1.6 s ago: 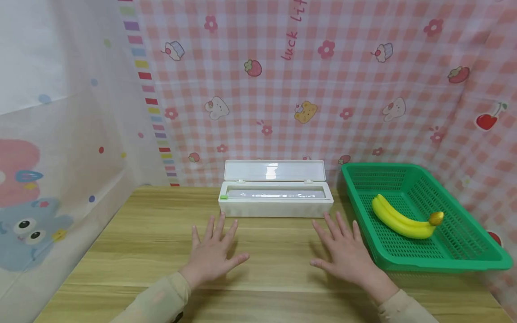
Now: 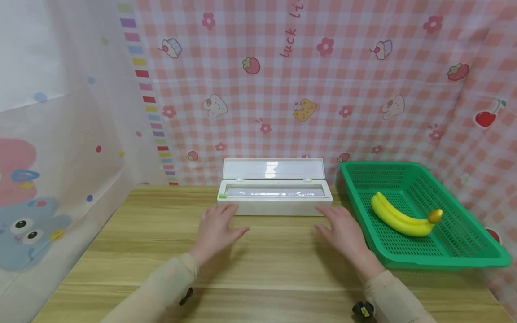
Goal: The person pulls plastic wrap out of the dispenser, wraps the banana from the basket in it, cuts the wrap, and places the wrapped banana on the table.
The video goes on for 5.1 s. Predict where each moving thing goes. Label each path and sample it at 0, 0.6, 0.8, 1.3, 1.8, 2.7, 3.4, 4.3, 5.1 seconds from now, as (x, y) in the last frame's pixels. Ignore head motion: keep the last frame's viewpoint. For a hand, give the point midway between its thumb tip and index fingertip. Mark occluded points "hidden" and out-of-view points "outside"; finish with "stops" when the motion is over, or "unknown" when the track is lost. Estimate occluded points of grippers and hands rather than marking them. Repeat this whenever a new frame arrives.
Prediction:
left hand: (244, 214) (239, 198) (240, 194) (241, 189) (237, 185) (235, 189) (234, 190) (234, 186) (232, 181)
right hand: (312, 213) (314, 197) (313, 195) (309, 193) (308, 186) (307, 188) (308, 191) (310, 187) (314, 181)

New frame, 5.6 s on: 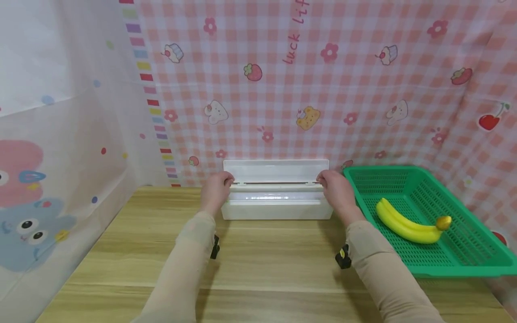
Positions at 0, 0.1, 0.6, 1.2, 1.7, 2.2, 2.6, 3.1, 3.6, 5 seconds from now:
clear plastic wrap: (276, 189) (276, 189) (277, 188) (277, 186) (277, 185) (278, 183) (278, 182) (278, 181) (278, 179) (280, 175)
left hand: (234, 180) (234, 179) (234, 179) (233, 175) (232, 172) (231, 168) (230, 166) (229, 163) (228, 161) (227, 152)
right hand: (316, 180) (316, 179) (316, 178) (318, 174) (318, 171) (320, 168) (321, 166) (322, 163) (324, 159) (331, 150)

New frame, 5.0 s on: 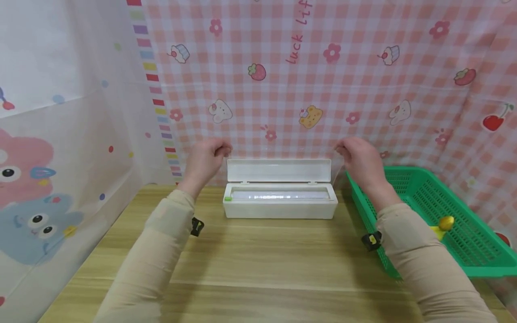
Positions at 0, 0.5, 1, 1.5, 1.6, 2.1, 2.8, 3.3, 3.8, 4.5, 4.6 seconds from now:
left hand: (230, 150) (229, 147) (228, 144) (226, 142) (226, 141) (224, 139) (222, 135) stops
right hand: (333, 149) (335, 145) (338, 143) (340, 140) (341, 140) (344, 137) (348, 134) (352, 132) (355, 131) (360, 130) (361, 130)

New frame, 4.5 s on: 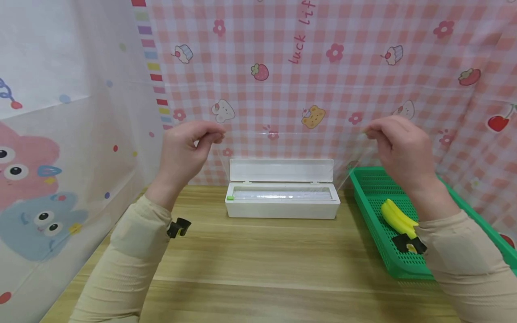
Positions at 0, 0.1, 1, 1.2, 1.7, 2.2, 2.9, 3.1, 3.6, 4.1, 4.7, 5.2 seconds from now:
clear plastic wrap: (288, 165) (288, 165) (289, 168) (289, 170) (289, 178) (289, 192) (288, 208) (289, 212) (288, 224) (287, 235) (286, 246) (286, 253)
left hand: (222, 132) (222, 133) (218, 139) (216, 143) (215, 157) (214, 177) (212, 207) (212, 216) (214, 239) (215, 257) (222, 283) (227, 294)
right hand: (363, 130) (363, 130) (367, 135) (368, 139) (369, 156) (371, 178) (373, 212) (374, 223) (373, 247) (363, 270) (356, 294) (346, 306)

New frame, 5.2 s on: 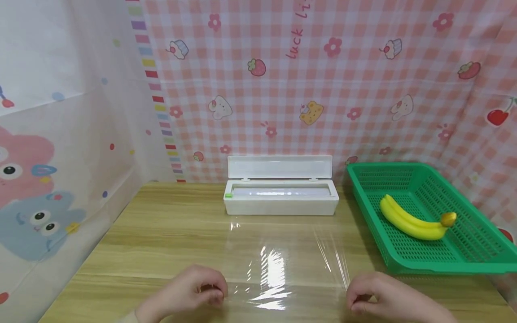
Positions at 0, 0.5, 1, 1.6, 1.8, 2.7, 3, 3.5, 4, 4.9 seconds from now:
clear plastic wrap: (284, 250) (283, 254) (283, 257) (283, 259) stops
left hand: (225, 292) (227, 298) (228, 302) (230, 292) (233, 276) (241, 256) (243, 262) stops
right hand: (345, 303) (340, 313) (340, 317) outside outside (328, 271) (329, 267) (333, 255) (347, 236) (379, 224)

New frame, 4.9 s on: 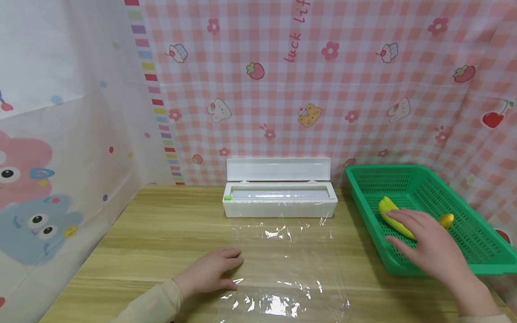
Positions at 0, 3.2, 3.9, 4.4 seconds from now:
yellow banana bunch: (402, 224) hidden (417, 230) (417, 230)

